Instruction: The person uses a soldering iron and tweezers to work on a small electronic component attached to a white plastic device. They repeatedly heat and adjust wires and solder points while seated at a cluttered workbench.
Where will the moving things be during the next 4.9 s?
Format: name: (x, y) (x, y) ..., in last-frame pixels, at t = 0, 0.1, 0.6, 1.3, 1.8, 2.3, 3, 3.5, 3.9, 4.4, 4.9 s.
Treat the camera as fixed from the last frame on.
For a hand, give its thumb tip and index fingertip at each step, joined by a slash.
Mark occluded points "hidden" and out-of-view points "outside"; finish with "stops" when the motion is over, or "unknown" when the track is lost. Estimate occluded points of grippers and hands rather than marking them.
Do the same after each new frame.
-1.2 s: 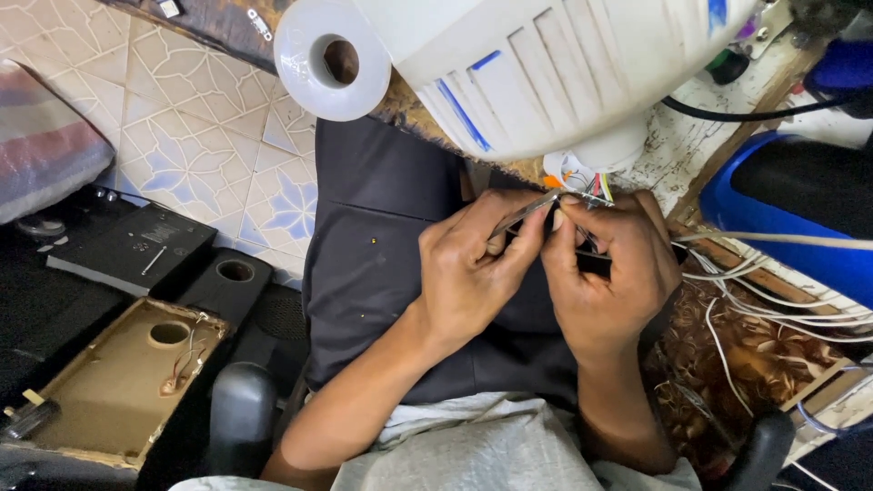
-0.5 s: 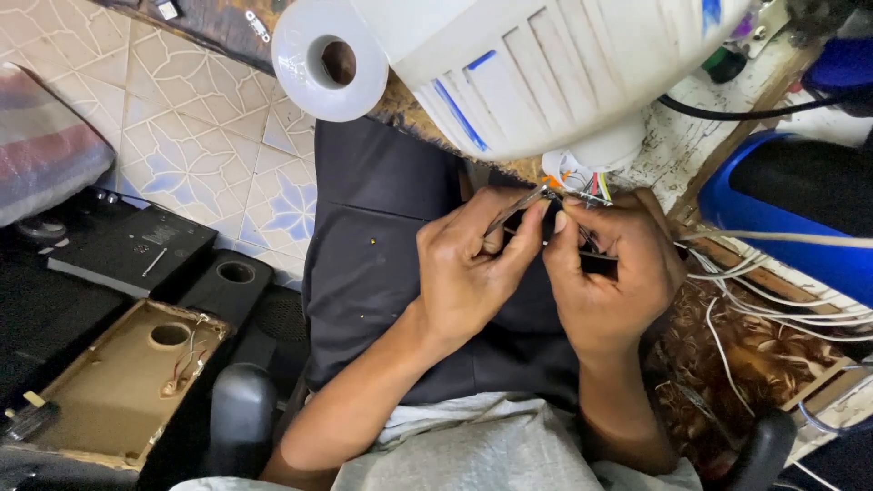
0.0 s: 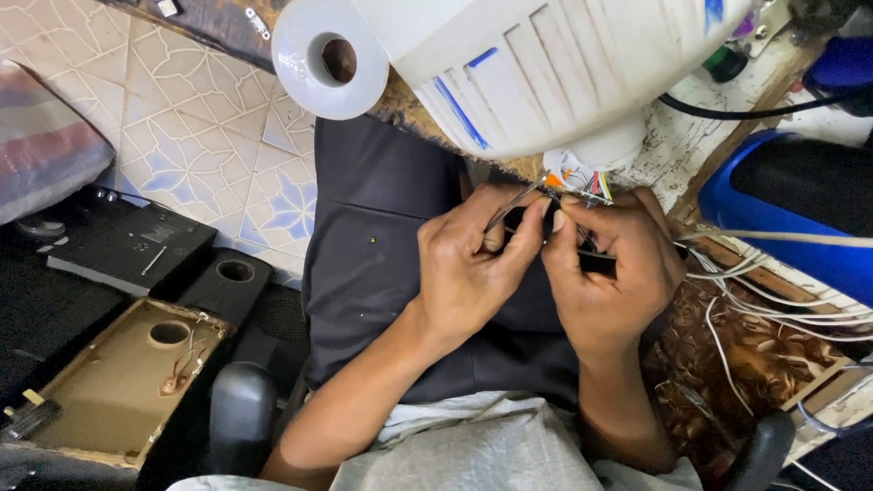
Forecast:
metal tweezers: (510, 207) (510, 207) (515, 212) (523, 216) (523, 217) (522, 216) (515, 213) (503, 209) (494, 217) (504, 203) (504, 206)
left hand: (539, 206)/(537, 201) (538, 206)/(537, 203) (540, 207)/(539, 203) (539, 216)/(538, 203) (537, 215)/(539, 203) (539, 215)/(540, 204) (545, 211)/(543, 204) (543, 209)/(543, 211) (548, 212)/(549, 208) (548, 213)/(545, 214) (542, 215)/(544, 218)
right hand: (570, 206)/(570, 215) (569, 205)/(569, 216) (569, 203)/(568, 215) (571, 205)/(570, 216) (571, 208)/(570, 215) (573, 207)/(569, 215) (574, 208)/(573, 215) (576, 206)/(578, 216) (587, 213)/(583, 215) (637, 195)/(627, 183) (584, 216)/(602, 214)

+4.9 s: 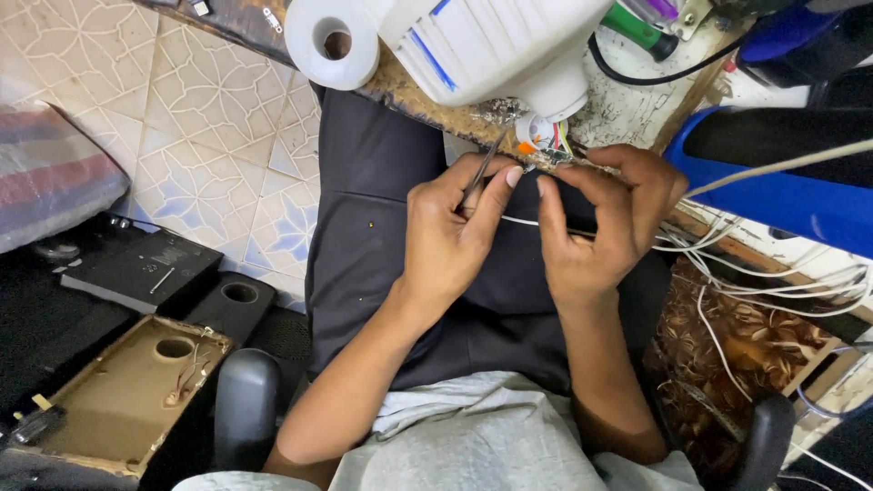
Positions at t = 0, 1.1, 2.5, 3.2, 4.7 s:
metal tweezers: (482, 169) (452, 165) (460, 175) (464, 176) (469, 188)
left hand: (514, 173)/(518, 180) (474, 173)/(496, 204) (497, 169)/(511, 133) (500, 172)/(512, 148) (496, 169)/(522, 155)
right hand: (550, 171)/(566, 168) (553, 166)/(560, 169) (536, 160)/(570, 165) (568, 159)/(575, 161) (573, 159)/(578, 159)

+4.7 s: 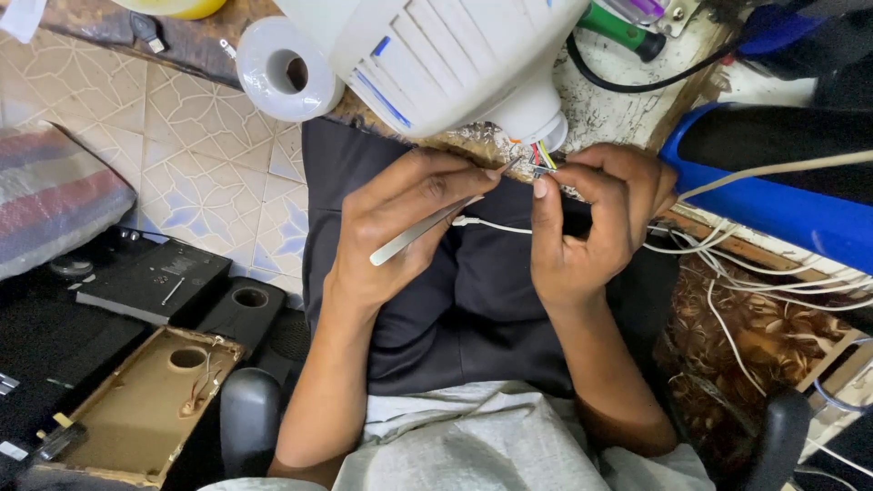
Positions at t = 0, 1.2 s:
metal tweezers: (442, 214) (420, 218)
left hand: (469, 192)/(495, 177) (451, 196)/(481, 188)
right hand: (548, 179)/(557, 176) (558, 222)/(564, 208)

